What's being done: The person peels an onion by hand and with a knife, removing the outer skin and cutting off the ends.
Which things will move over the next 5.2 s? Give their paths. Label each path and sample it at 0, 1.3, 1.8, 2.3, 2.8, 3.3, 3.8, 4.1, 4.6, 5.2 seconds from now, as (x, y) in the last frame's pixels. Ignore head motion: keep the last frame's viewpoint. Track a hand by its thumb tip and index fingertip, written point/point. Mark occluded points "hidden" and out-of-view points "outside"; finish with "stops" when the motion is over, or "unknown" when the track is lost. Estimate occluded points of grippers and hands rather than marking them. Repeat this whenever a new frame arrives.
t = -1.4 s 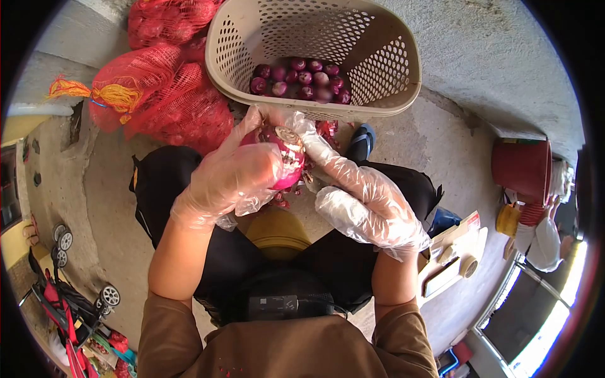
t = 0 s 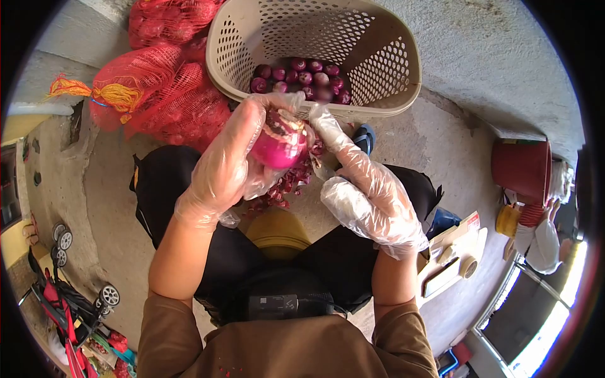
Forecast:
large red onion: (280, 141) (281, 133) (282, 133) (281, 137) (285, 147) (283, 140) (276, 140) (271, 142) (248, 121) (259, 125)
small knife with blue handle: (323, 168) (315, 153) (316, 148) (318, 142) (321, 137) (332, 132) (340, 127) (380, 114) (324, 159) (321, 156)
strip of onion skin: hidden hidden hidden hidden hidden (317, 125) (323, 121) (356, 104) hidden hidden
left hand: (280, 148)/(273, 101) (279, 152)/(296, 95) (280, 155)/(294, 93) (283, 157)/(296, 102) (294, 168)/(302, 106) (300, 164)/(296, 104) (273, 167)/(285, 100) (263, 172)/(283, 104) (246, 151)/(257, 77) (253, 140)/(260, 86)
right hand: (328, 188)/(326, 120) (316, 174)/(316, 110) (323, 170)/(315, 109) unknown

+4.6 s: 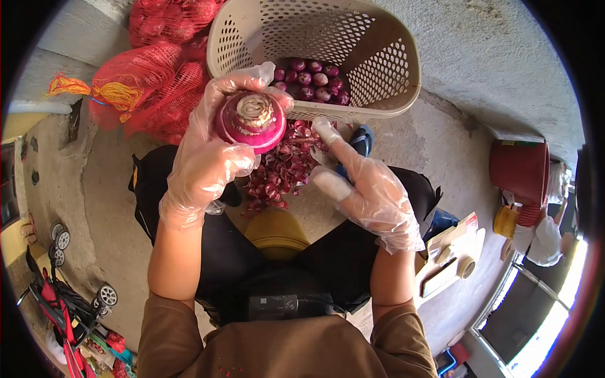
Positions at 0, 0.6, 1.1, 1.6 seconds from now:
large red onion: (251, 121) (263, 126) (271, 133) (286, 136)
small knife with blue handle: (325, 160) (323, 157) (311, 168) (332, 162)
left hand: (250, 151)/(261, 77) (257, 141)/(264, 86) (260, 140)/(272, 95) (303, 157)/(299, 109)
right hand: (321, 176)/(330, 126) (323, 176)/(324, 134) (323, 188)/(314, 165) (330, 182)/(341, 107)

